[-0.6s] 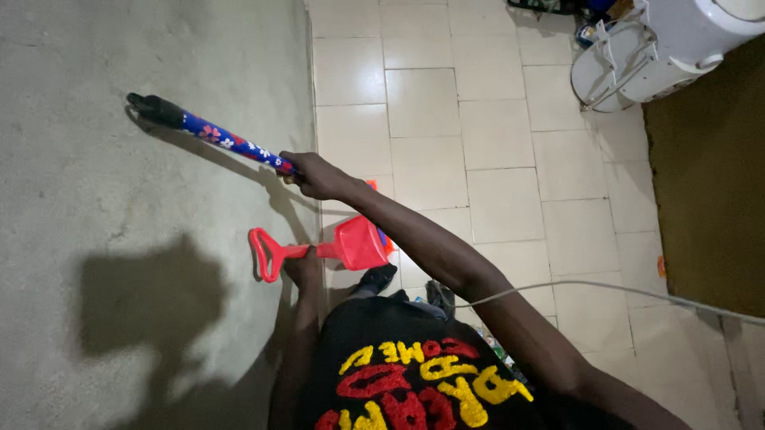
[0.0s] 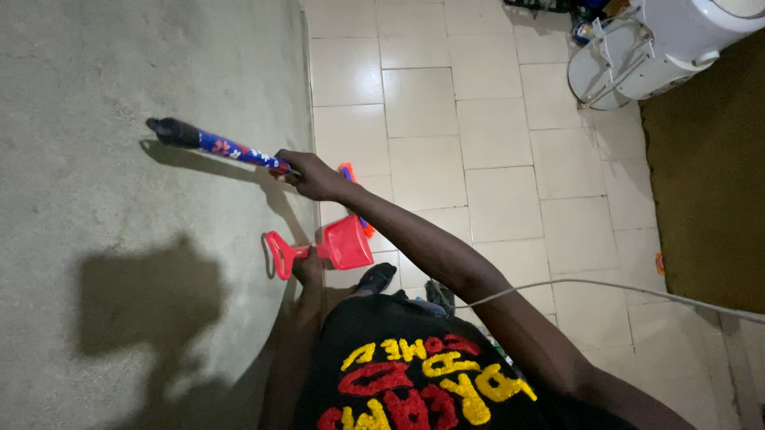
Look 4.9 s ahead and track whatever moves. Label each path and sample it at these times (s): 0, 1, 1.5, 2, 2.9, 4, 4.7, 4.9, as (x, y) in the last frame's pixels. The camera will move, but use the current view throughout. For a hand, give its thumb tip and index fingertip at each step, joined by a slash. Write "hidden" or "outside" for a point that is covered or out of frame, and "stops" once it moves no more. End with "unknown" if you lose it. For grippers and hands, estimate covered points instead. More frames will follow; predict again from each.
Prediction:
broom with blue floral handle and orange bristles: (270, 164) (263, 182) (261, 187) (266, 163) (255, 188) (270, 209) stops
red long-handled dustpan: (331, 248) (330, 248) (324, 240) (331, 257) (330, 239) (334, 265) stops
left hand: (313, 232)/(305, 236) (310, 229)/(305, 235) (312, 267)/(305, 270) (319, 286)/(312, 290) (303, 200)/(302, 204) (311, 223)/(311, 227) (406, 276)/(429, 244) (476, 299)/(499, 268)
right hand: (279, 177)/(276, 167) (278, 192)/(265, 175) (276, 199)/(264, 178) (277, 179)/(272, 162) (277, 197)/(261, 178) (304, 220)/(301, 191) (504, 284)/(471, 250) (575, 327)/(544, 282)

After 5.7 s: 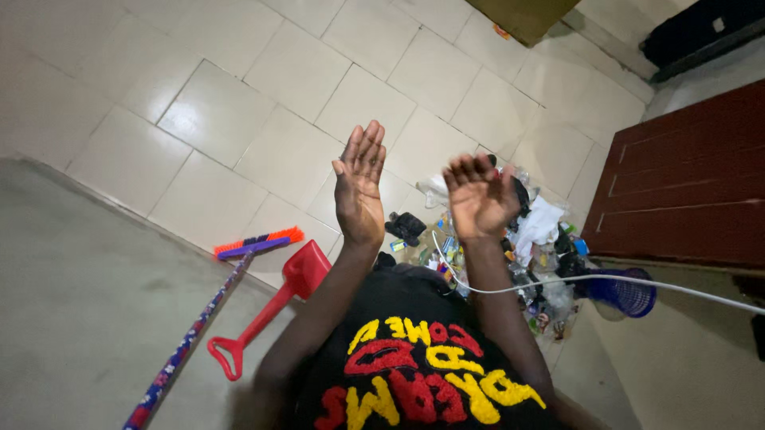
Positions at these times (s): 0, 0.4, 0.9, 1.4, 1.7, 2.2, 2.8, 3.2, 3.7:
left hand: (332, 166)/(358, 126) (357, 153)/(387, 121) (351, 169)/(381, 138) (452, 181)/(474, 153) (528, 224)/(550, 205) (633, 369)/(639, 349) outside outside outside
right hand: (515, 171)/(480, 160) (527, 202)/(496, 189) (470, 170)/(427, 147) (539, 221)/(511, 173) (597, 291)/(585, 241) (631, 393)/(630, 358) outside outside outside

